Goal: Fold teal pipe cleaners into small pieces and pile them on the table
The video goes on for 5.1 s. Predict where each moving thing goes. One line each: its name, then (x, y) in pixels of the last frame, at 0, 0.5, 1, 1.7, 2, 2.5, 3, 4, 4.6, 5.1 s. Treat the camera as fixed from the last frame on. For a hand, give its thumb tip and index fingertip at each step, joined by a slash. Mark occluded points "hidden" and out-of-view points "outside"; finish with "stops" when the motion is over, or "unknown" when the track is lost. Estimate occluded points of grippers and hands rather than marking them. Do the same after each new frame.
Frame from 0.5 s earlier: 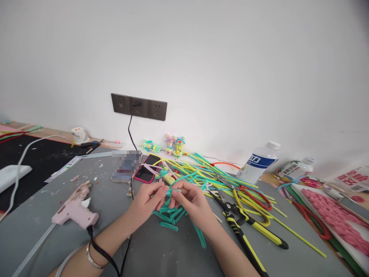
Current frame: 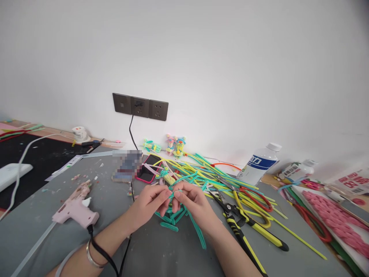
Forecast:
teal pipe cleaner: (172, 192) (171, 189) (174, 193) (175, 189) (176, 188) (175, 186) (174, 185) (176, 188) (177, 192) (171, 192)
teal pipe cleaner: hidden hidden hidden hidden hidden hidden (189, 183) (198, 165) (201, 180) (189, 186)
left hand: (172, 189)/(164, 209) (171, 188)/(165, 205) (173, 189)/(169, 208) (172, 190)/(172, 204) (171, 188)/(175, 194) (170, 188)/(169, 187) (168, 187)/(166, 187) (170, 188)/(172, 189) (172, 191)/(171, 192) (177, 195)/(173, 195)
right hand: (175, 190)/(173, 199) (171, 188)/(172, 197) (175, 188)/(177, 198) (175, 186)/(181, 196) (175, 186)/(179, 194) (179, 188)/(188, 197) (186, 195)/(189, 199) (196, 174)/(188, 176) (189, 178)/(191, 183) (179, 188)/(181, 190)

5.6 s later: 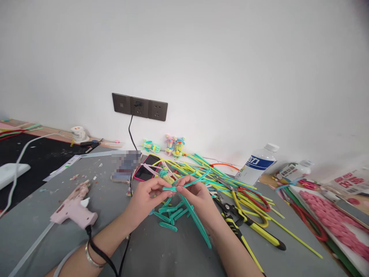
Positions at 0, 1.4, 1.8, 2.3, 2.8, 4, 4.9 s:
teal pipe cleaner: (189, 183) (192, 180) (192, 180) (195, 185) (195, 187) (189, 189) (182, 197)
left hand: (171, 192)/(170, 190) (169, 190)/(170, 188) (169, 190)/(170, 189) (168, 193)/(171, 192) (169, 193)/(172, 198) (172, 192)/(174, 198) (170, 186)/(168, 194)
right hand: (177, 185)/(179, 188) (182, 182)/(186, 186) (184, 183)/(184, 184) (183, 184)/(186, 188) (183, 183)/(186, 188) (183, 185)/(183, 190) (176, 196)/(175, 199)

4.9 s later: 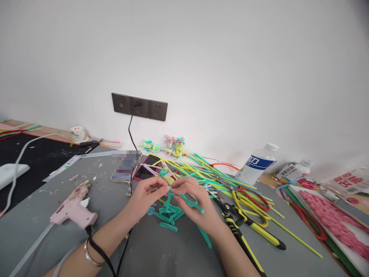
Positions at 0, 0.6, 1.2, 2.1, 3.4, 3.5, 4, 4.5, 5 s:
teal pipe cleaner: (182, 197) (175, 198) (184, 193) (179, 195) (172, 210) (172, 210) (173, 211) (171, 209) (168, 203)
left hand: (171, 186)/(168, 194) (167, 179)/(165, 185) (170, 187)/(170, 188) (180, 205)/(175, 210) (179, 203)/(168, 207) (179, 202)/(169, 205) (178, 200)/(174, 201) (177, 193)/(170, 200) (177, 191)/(166, 202)
right hand: (176, 196)/(175, 199) (170, 201)/(168, 193) (175, 191)/(174, 194) (173, 196)/(180, 200) (174, 189)/(176, 194) (174, 189)/(176, 193) (175, 191)/(174, 194) (175, 189)/(174, 193) (170, 198)/(173, 198)

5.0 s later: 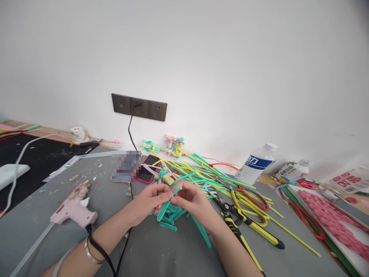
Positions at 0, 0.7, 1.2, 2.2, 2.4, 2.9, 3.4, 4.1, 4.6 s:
teal pipe cleaner: hidden (163, 194) (172, 188) (169, 187) (169, 187) (172, 187) (171, 187) (172, 187) (174, 196)
teal pipe cleaner: (167, 202) (189, 176) (180, 181) (177, 185) (177, 185) (178, 183) (175, 178) (177, 177) (181, 188)
left hand: (176, 191)/(166, 201) (158, 194)/(162, 194) (170, 190)/(170, 190) (168, 190)/(170, 187) (169, 191)/(170, 186) (169, 185)/(168, 187) (168, 184)/(169, 186) (168, 184)/(169, 187) (172, 193)/(171, 198)
right hand: (169, 197)/(172, 197) (192, 174)/(193, 179) (184, 178)/(185, 182) (180, 184)/(186, 189) (180, 183)/(185, 188) (182, 180)/(181, 186) (176, 191)/(176, 184) (180, 183)/(177, 188) (176, 187)/(174, 189)

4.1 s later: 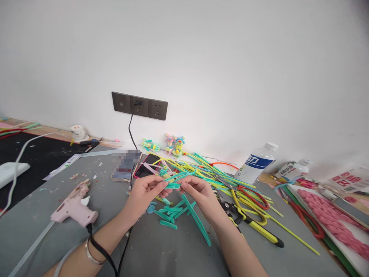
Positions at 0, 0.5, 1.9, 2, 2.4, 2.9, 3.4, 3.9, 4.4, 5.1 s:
teal pipe cleaner: (172, 186) (174, 195) (179, 221) (179, 220) (178, 240) (177, 194) (169, 189) (171, 189) stops
teal pipe cleaner: (178, 176) (182, 187) (185, 188) (184, 185) (189, 199) (195, 180) (194, 188) (194, 190) (195, 193) (196, 192)
left hand: (169, 183)/(170, 186) (173, 192)/(172, 197) (180, 207)/(168, 212) (181, 206)/(169, 211) (184, 225)/(174, 227) (174, 192)/(169, 191) (171, 190)/(168, 189) (170, 189)/(167, 191) (169, 186)/(168, 187) (168, 184)/(164, 189)
right hand: (180, 182)/(178, 187) (176, 186)/(174, 188) (187, 182)/(187, 188) (181, 189)/(180, 188) (177, 215)/(178, 218) (188, 178)/(190, 182) (179, 184)/(183, 188) (179, 185)/(182, 189) (177, 186)/(182, 191) (181, 190)/(182, 192)

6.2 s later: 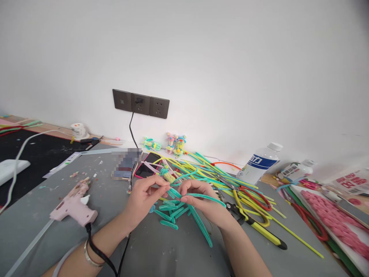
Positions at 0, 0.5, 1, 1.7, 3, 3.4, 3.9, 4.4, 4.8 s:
teal pipe cleaner: (196, 195) (194, 199) (198, 189) (188, 192) (183, 203) (188, 189) (186, 190) (179, 190) (172, 191)
left hand: (170, 187)/(169, 190) (172, 190)/(169, 195) (170, 186)/(173, 187) (177, 194)/(169, 203) (182, 218)/(175, 227) (175, 196)/(173, 200) (175, 197)/(170, 207) (175, 187)/(172, 189) (175, 190)/(175, 191)
right hand: (179, 196)/(183, 199) (179, 206)/(184, 209) (182, 186)/(186, 190) (180, 198)/(181, 195) (179, 214)/(179, 210) (183, 189)/(184, 193) (181, 188)/(183, 194) (179, 188)/(184, 196) (174, 191)/(178, 198)

